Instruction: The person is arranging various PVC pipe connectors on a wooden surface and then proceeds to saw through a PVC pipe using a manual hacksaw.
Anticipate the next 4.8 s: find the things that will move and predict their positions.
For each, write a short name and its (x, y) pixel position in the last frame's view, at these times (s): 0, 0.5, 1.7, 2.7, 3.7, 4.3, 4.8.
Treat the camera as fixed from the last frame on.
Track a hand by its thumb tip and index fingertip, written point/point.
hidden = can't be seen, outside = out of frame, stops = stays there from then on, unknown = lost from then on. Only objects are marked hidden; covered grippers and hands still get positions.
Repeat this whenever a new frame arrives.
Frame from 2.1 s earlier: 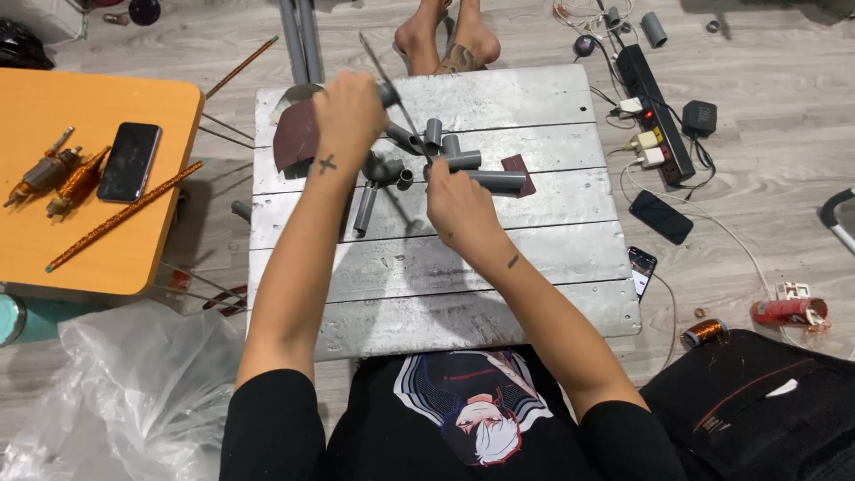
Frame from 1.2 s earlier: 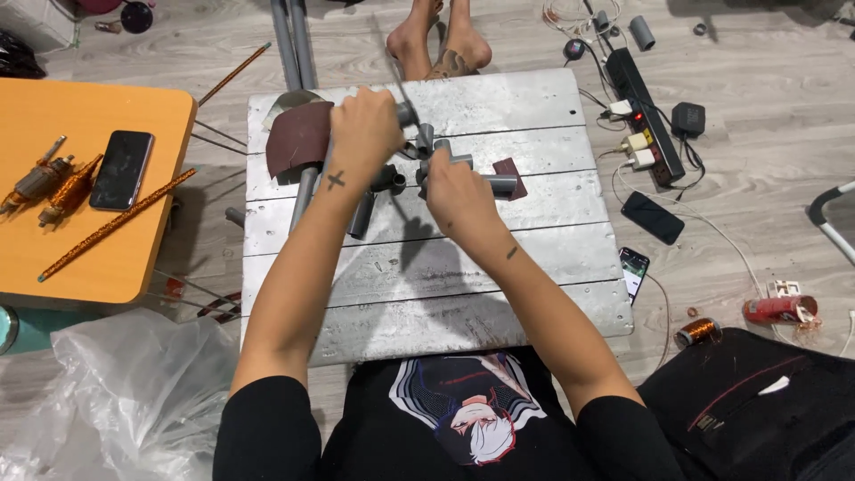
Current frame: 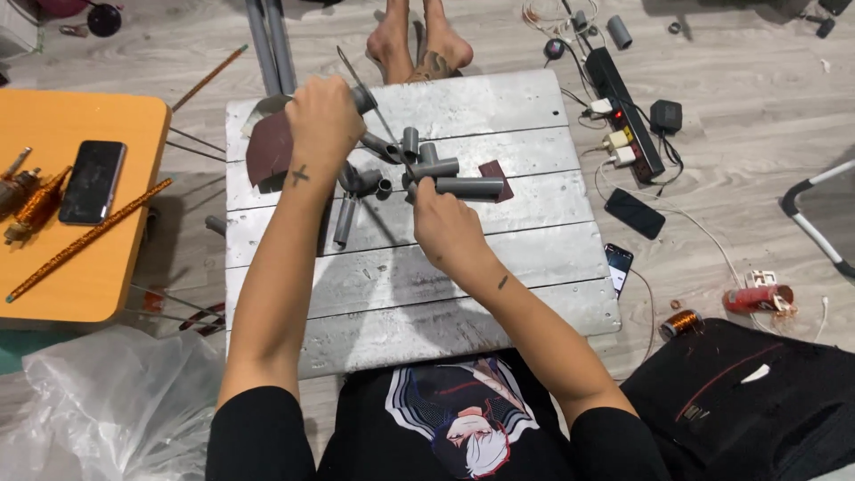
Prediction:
thin hacksaw blade with black handle: (389, 132) (422, 136) (419, 143) (388, 164) (407, 154) (429, 249) (428, 271)
short grey PVC pipe: (351, 103) (401, 128) (380, 134) (374, 171) (383, 165) (395, 254) (396, 259)
left hand: (352, 119)/(353, 121) (392, 139)/(392, 127) (383, 149)/(369, 143) (399, 168)/(385, 175) (352, 157)/(358, 162) (329, 173)/(352, 101) (291, 118)/(359, 76)
right hand: (429, 197)/(428, 207) (446, 186)/(442, 186) (436, 185)/(441, 188) (453, 172)/(437, 156) (460, 169)/(449, 154) (467, 258)/(480, 258) (319, 267)/(293, 202)

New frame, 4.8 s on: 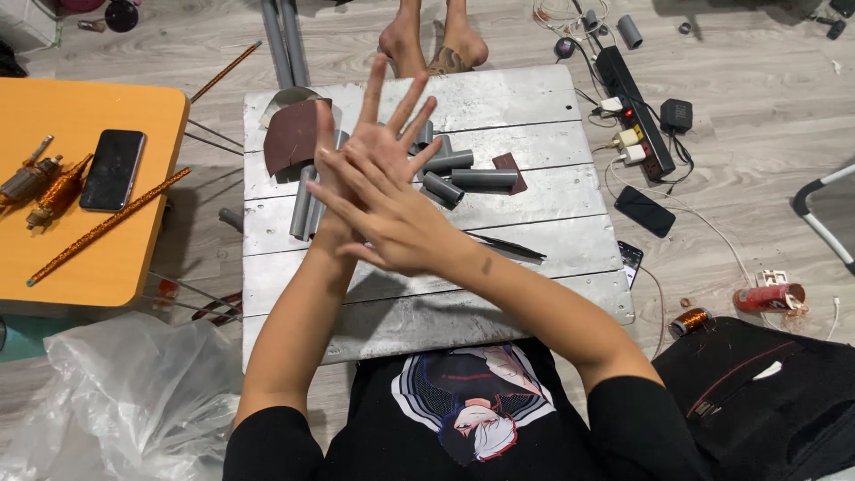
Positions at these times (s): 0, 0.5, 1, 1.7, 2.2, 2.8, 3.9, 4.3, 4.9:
thin hacksaw blade with black handle: (470, 237) (470, 237) (470, 237) (470, 237) (470, 237) (448, 222) (442, 169) (444, 156) (440, 157)
short grey PVC pipe: (415, 242) (419, 244) (419, 244) (419, 244) (419, 244) (422, 236) (404, 136) (423, 169) (421, 158)
left hand: (312, 103)/(378, 62) (464, 167)/(480, 103) (388, 142)/(432, 137) (458, 158)/(492, 125) (476, 201)/(490, 146) (433, 254)/(402, 253) (389, 143)/(390, 145) (411, 173)/(410, 174) (409, 163)/(413, 155)
right hand: (336, 251)/(314, 185) (465, 119)/(431, 96) (529, 120)/(420, 138) (383, 240)/(375, 203) (425, 209)/(424, 148) (483, 238)/(486, 233) (453, 235)/(461, 241) (452, 204)/(459, 208) (443, 187)/(447, 190)

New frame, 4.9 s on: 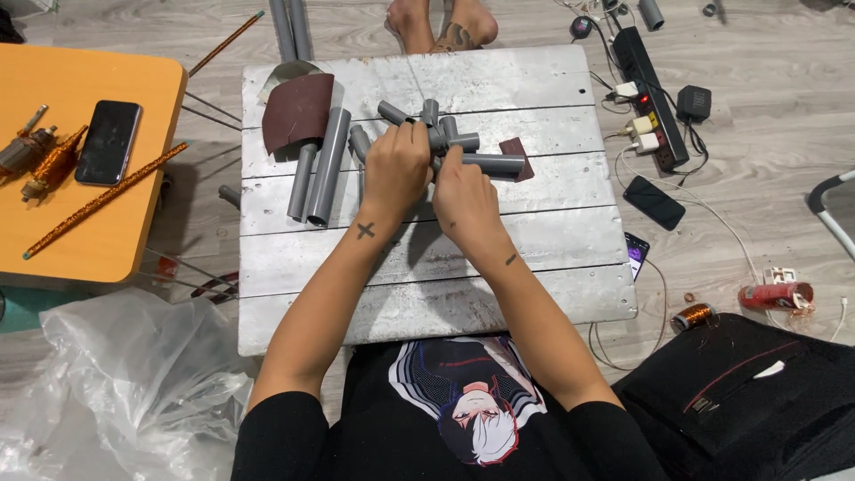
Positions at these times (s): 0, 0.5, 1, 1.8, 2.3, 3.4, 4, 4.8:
thin hacksaw blade with black handle: (442, 138) (424, 162) (417, 145) (408, 159) (407, 136) (418, 136) (422, 139) (425, 132)
short grey PVC pipe: (425, 139) (396, 132) (400, 145) (368, 131) (394, 140) (406, 148) stops
left hand: (412, 144)/(416, 136) (386, 136)/(384, 143) (386, 150)/(387, 155) (365, 144)/(364, 148) (385, 150)/(382, 152) (401, 155)/(394, 151) (404, 161)/(398, 155) (411, 167)/(406, 150)
right hand: (447, 171)/(450, 174) (441, 215)/(445, 217) (440, 213)/(444, 221) (438, 218)/(443, 226) (442, 200)/(447, 208) (444, 195)/(451, 206) stops

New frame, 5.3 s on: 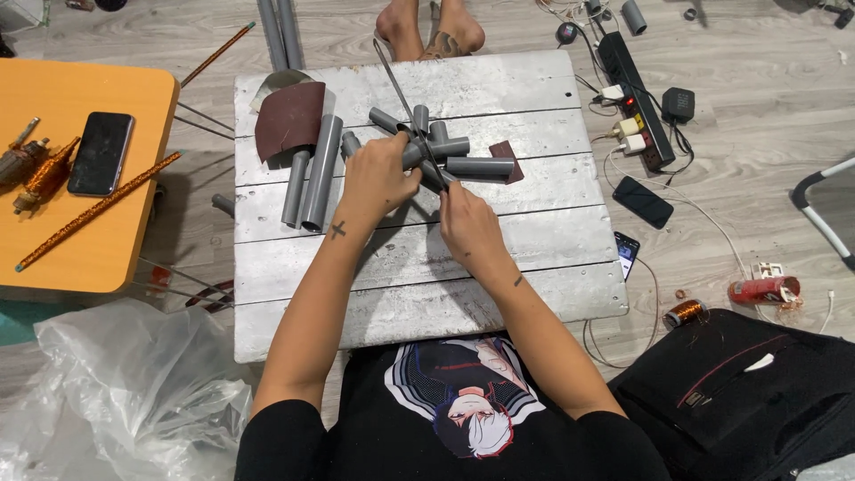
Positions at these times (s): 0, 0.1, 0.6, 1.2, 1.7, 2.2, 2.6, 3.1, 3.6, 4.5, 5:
thin hacksaw blade with black handle: (417, 134) (417, 133) (417, 137) (416, 138) (435, 186) (434, 201) (428, 196) (423, 186) (392, 161) stops
short grey PVC pipe: (406, 156) (406, 158) (403, 155) (402, 157) (407, 175) (417, 197) (412, 195) (408, 188) (393, 163) stops
left hand: (413, 172)/(405, 148) (420, 171)/(407, 155) (432, 144)/(410, 170) (438, 146)/(413, 160) (441, 171)/(416, 175) (444, 193)/(423, 196) (437, 192)/(419, 195) (435, 183)/(418, 186) (403, 163)/(403, 172) (418, 174)/(413, 167) (418, 175)/(411, 163)
right hand: (443, 195)/(445, 205) (441, 197)/(444, 204) (441, 203)/(445, 206) (441, 205)/(445, 206) (696, 245)/(688, 233) (635, 279)/(634, 248) (630, 280)/(631, 247) (652, 271)/(665, 240) (512, 181)/(508, 146) (451, 180)/(448, 168) (453, 178)/(443, 160)

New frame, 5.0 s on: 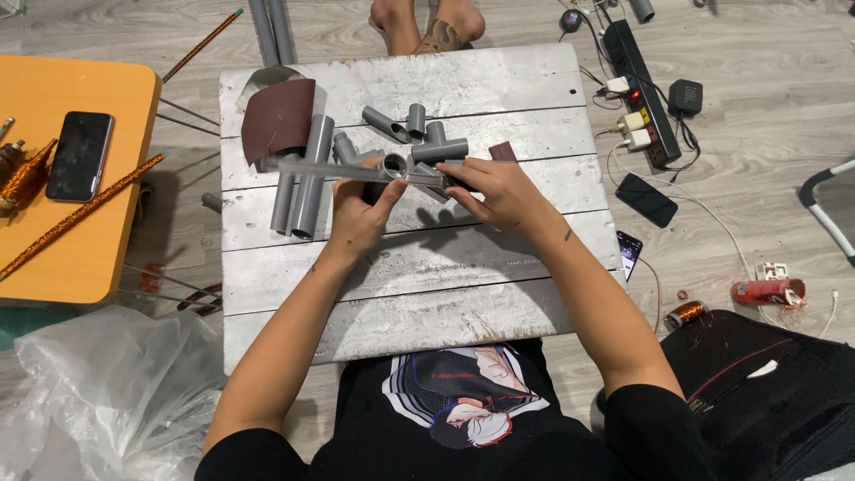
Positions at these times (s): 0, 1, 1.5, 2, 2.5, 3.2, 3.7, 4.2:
thin hacksaw blade with black handle: (383, 176) (381, 147) (383, 141) (382, 143) (410, 127) (459, 102) (414, 166) (412, 167)
short grey PVC pipe: (385, 178) (389, 161) (391, 162) (374, 155) (335, 137) (366, 154) stops
left hand: (411, 185)/(403, 171) (397, 169)/(394, 159) (390, 161)/(400, 160) (386, 162)/(364, 145) (341, 137)/(340, 141) (351, 148)/(384, 155) (351, 149)/(375, 153) (353, 148)/(375, 147)
right hand: (447, 188)/(437, 168) (455, 176)/(444, 155) (452, 176)/(444, 157) (446, 180)/(442, 157) (456, 167)/(449, 151) (472, 152)/(457, 165) (450, 191)/(435, 214) (448, 197)/(437, 216)

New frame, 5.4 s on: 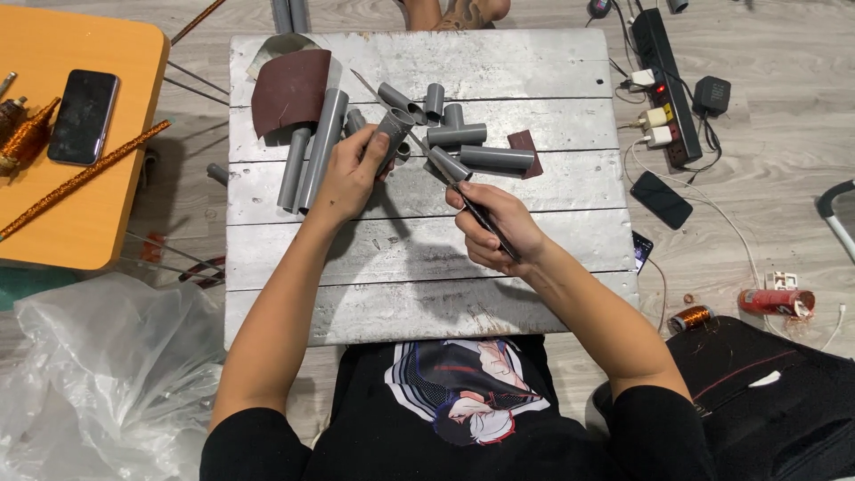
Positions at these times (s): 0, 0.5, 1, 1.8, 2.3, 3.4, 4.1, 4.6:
thin hacksaw blade with black handle: (433, 162) (416, 184) (415, 204) (426, 183) (440, 145) (429, 158) (428, 151) (435, 137)
short grey PVC pipe: (389, 138) (364, 138) (369, 141) (388, 115) (414, 123) (379, 95) (398, 126) (415, 135)
left hand: (387, 135)/(394, 155) (383, 149)/(365, 161) (372, 158)/(365, 155) (358, 113)/(372, 127) (388, 109)/(391, 125) (351, 95)/(362, 110) (375, 120)/(383, 129) (401, 129)/(401, 137)
right hand: (464, 183)/(457, 201) (441, 207)/(434, 225) (435, 224)/(430, 240) (439, 248)/(430, 247) (458, 211)/(448, 222) (449, 213)/(458, 231) (456, 203)/(450, 215) (451, 186)/(457, 200)

